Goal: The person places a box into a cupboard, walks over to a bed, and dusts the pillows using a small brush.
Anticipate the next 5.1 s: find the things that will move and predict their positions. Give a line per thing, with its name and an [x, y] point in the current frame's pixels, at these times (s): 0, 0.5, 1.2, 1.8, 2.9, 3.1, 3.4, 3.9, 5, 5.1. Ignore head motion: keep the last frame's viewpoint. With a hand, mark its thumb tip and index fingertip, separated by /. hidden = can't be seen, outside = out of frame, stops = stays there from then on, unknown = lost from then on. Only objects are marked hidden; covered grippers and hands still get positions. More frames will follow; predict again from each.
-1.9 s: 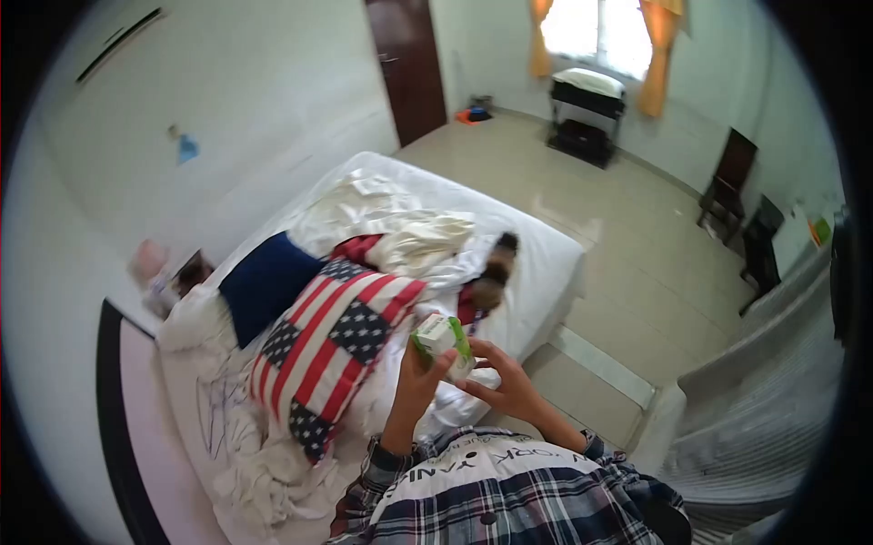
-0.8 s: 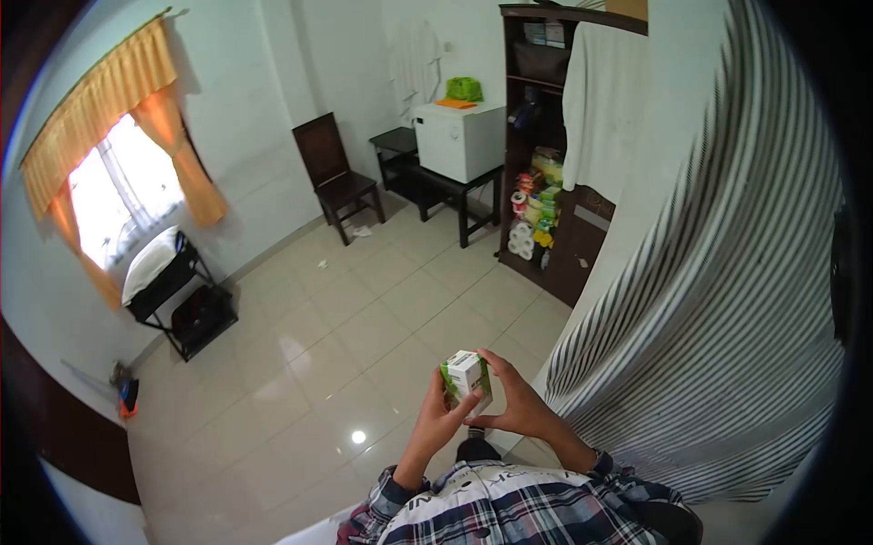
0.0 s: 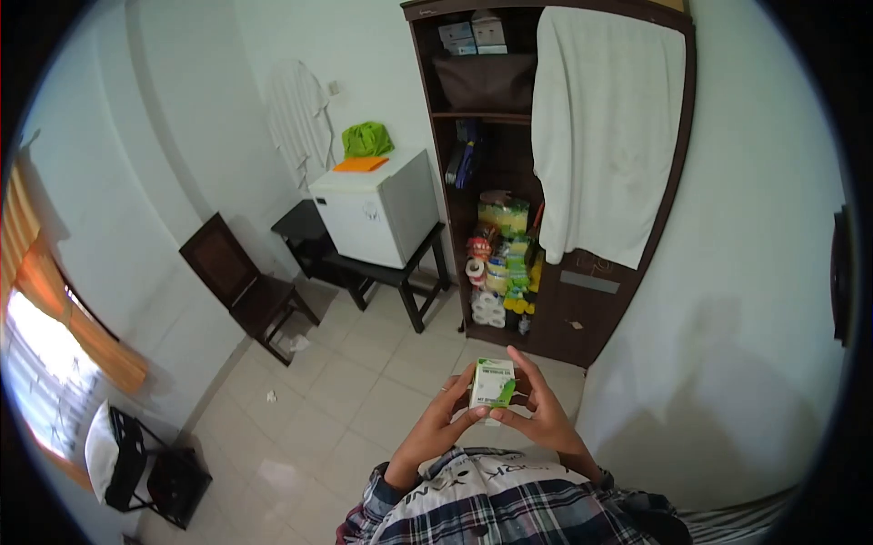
small green and white box: [492, 386] [469, 210] [487, 57] [481, 30] hidden hidden hidden hidden hidden hidden
brown fabric bag: [486, 83] [486, 83] [490, 86] [486, 72] [491, 90] [489, 86] [485, 78] [483, 67] [482, 59] [481, 60]
left hand: [485, 412]/[477, 366] [432, 212]/[440, 190] [452, 53]/[452, 49] [454, 34]/[450, 30] [456, 56]/[455, 50] [450, 49]/[450, 42] [449, 44]/[445, 39] [426, 36]/[433, 35] [430, 33]/[423, 27] [432, 34]/[423, 30]
right hand: [495, 414]/[512, 352] [469, 225]/[491, 196] [486, 68]/[495, 50] [476, 36]/[495, 30] [495, 77]/[481, 66] [510, 68]/[502, 72] [530, 41]/[530, 38] [514, 22]/[529, 31] [524, 23]/[523, 15] [524, 26]/[525, 15]

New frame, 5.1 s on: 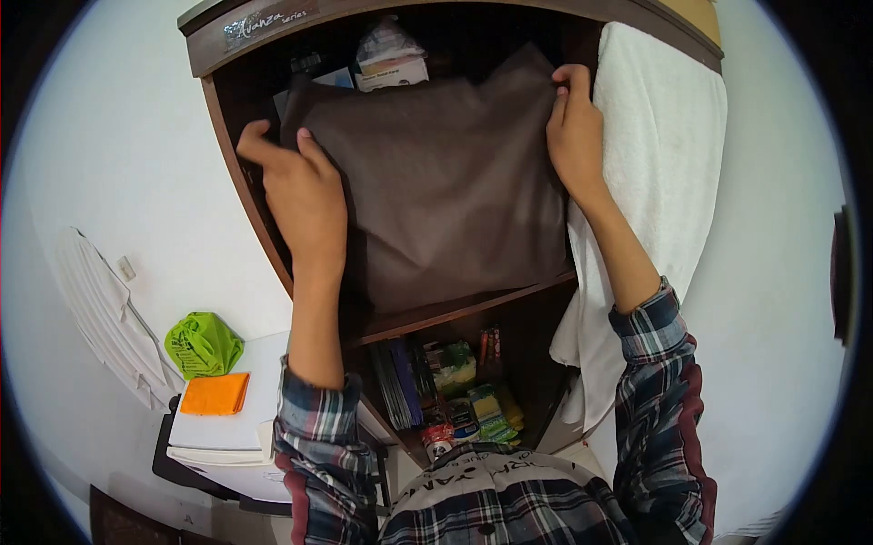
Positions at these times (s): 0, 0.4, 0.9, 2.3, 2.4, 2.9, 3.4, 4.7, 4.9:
brown fabric bag: [443, 191] [439, 188] [452, 201] [457, 254] [454, 248] [449, 248] [453, 236] stops
left hand: [299, 138]/[267, 127] [307, 156]/[294, 159] [318, 169]/[331, 138] [354, 271]/[355, 227] [353, 247]/[343, 218] [341, 235]/[350, 199] [489, 316]/[497, 284] [577, 408]/[592, 385] [621, 464]/[651, 442]
right hand: [559, 92]/[566, 65] [561, 101]/[564, 79] [550, 131]/[538, 113] [555, 189]/[542, 173] [551, 181]/[548, 169] [552, 170]/[537, 155] [495, 312]/[529, 262] [610, 441]/[644, 432] [629, 508]/[666, 509]

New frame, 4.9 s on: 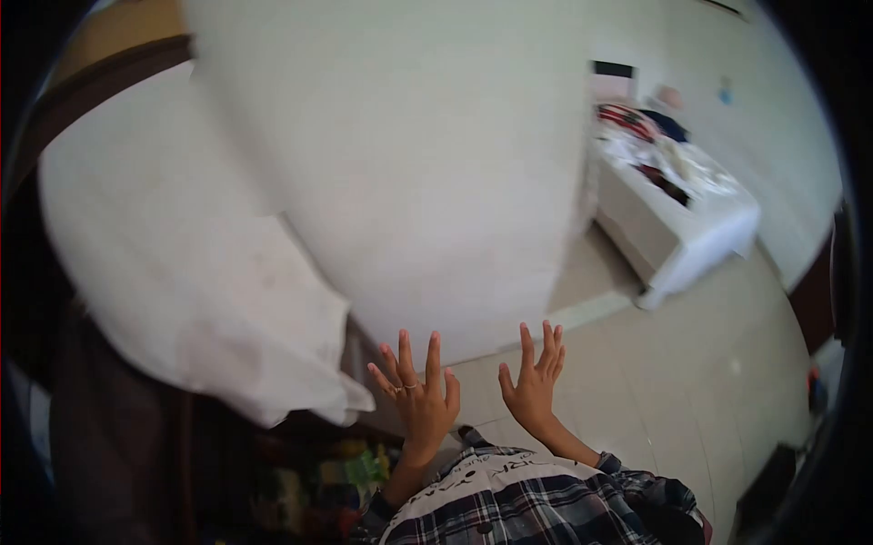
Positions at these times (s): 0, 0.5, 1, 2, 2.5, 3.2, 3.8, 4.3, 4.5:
American flag pillow: [625, 121] [625, 121] [625, 121] [625, 121] [625, 121] [625, 121] [631, 139] [628, 121] [627, 112]
brown and black feather duster: [666, 185] [666, 185] [666, 185] [666, 185] [666, 185] [666, 199] [678, 151] [666, 142] [633, 121]
left hand: [446, 375]/[433, 337] [627, 369]/[640, 329] [673, 279]/[675, 248] [642, 144]/[636, 128] [642, 127]/[640, 115] [621, 116]/[619, 107] [599, 112]/[590, 119] [601, 102]/[598, 110] [600, 93]/[602, 100]
right hand: [506, 367]/[527, 327] [648, 411]/[684, 391] [692, 319]/[717, 304] [664, 164]/[675, 152] [649, 162]/[657, 163] [643, 173]/[642, 176] [649, 132]/[656, 133] [639, 126]/[639, 131] [622, 118]/[621, 125]

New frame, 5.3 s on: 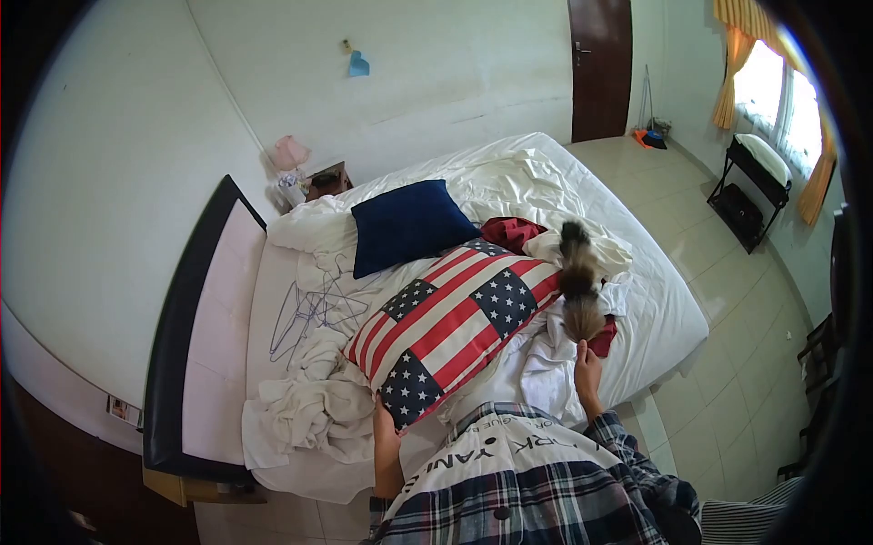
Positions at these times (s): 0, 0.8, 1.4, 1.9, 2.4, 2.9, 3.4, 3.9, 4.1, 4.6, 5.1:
brown and black feather duster: [580, 286] [516, 283] [404, 435] [402, 393] [377, 345] [366, 378] [376, 416] [392, 436] [403, 351] [487, 291] [420, 333]
left hand: [374, 393]/[393, 394] [386, 413]/[399, 419] [379, 430]/[389, 422] [357, 433]/[373, 423] [356, 456]/[361, 451] [350, 449]/[347, 444] [367, 439]/[363, 433] [374, 438]/[367, 437] [372, 429]/[363, 430] [408, 393]/[382, 395] [414, 403]/[400, 404]
right hand: [580, 341]/[575, 356] [554, 327]/[559, 346] [464, 408]/[480, 408] [449, 401]/[453, 396] [419, 375]/[418, 367] [416, 390]/[412, 382] [417, 408]/[416, 404] [428, 417]/[424, 410] [465, 371]/[465, 368] [519, 338]/[522, 337] [490, 362]/[488, 357]

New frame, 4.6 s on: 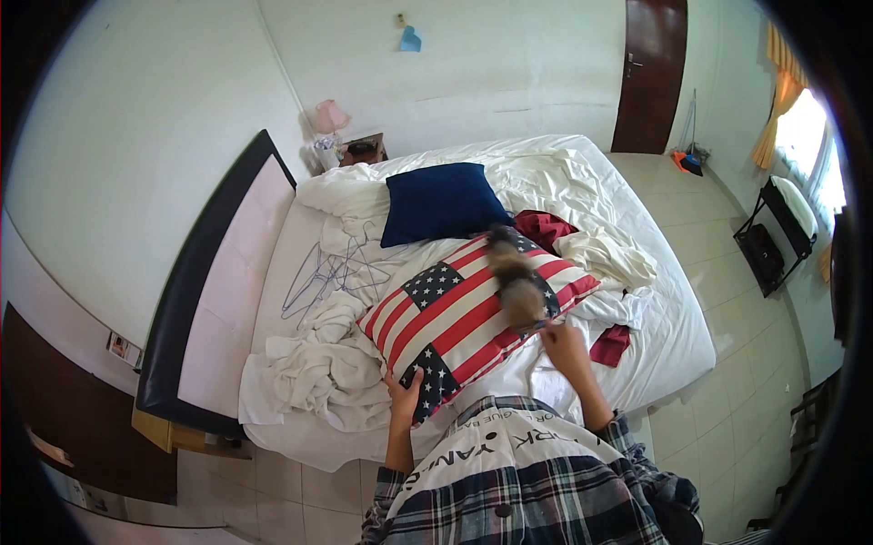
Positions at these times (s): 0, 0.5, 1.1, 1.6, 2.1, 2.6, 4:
American flag pillow: [468, 312] [473, 308] [464, 306] [477, 323] [468, 319] [463, 325] [523, 317]
brown and black feather duster: [514, 279] [443, 311] [578, 274] [554, 236] [437, 333] [574, 261] [446, 365]
left hand: [420, 369]/[392, 367] [423, 381]/[407, 379] [414, 351]/[415, 347] [446, 413]/[436, 399] [440, 411]/[431, 400] [440, 413]/[429, 400] [450, 391]/[439, 359]
right hand: [542, 331]/[545, 330] [510, 349]/[508, 344] [595, 320]/[601, 314] [584, 321]/[589, 307] [517, 358]/[511, 351] [548, 318]/[558, 321] [530, 375]/[516, 363]

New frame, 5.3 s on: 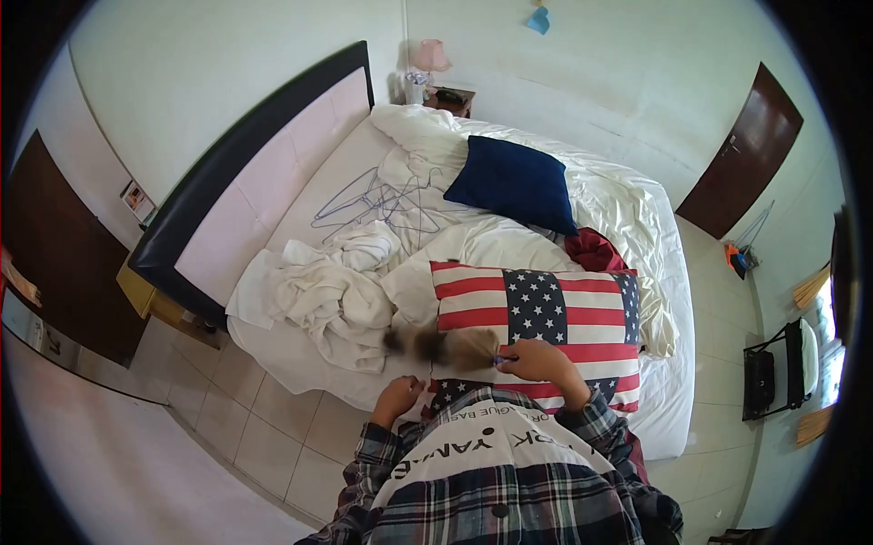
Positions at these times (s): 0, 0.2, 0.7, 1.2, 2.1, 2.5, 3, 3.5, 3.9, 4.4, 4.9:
American flag pillow: [536, 334] [536, 334] [536, 334] [543, 332] [531, 335] [531, 335] [554, 331] [561, 332] [558, 330] [546, 327] [564, 315]
brown and black feather duster: [445, 347] [466, 316] [492, 298] [490, 317] [495, 241] [522, 288] [633, 339] [696, 336] [673, 342] [651, 349] [606, 294]
left hand: [421, 386]/[416, 385] [412, 381]/[410, 379] [435, 366]/[432, 358] [436, 380]/[426, 382] [394, 408]/[397, 406] [408, 368]/[404, 348] [518, 329]/[519, 301] [508, 341]/[511, 315] [510, 349]/[513, 323] [469, 291]/[444, 277] [519, 254]/[515, 250]
right hand: [501, 364]/[504, 359] [522, 345]/[523, 342] [554, 356]/[554, 346] [553, 363]/[550, 353] [529, 297]/[532, 280] [584, 338]/[584, 325] [609, 407]/[618, 403] [649, 405]/[659, 399] [643, 408]/[653, 404] [632, 403]/[638, 404] [614, 397]/[623, 381]

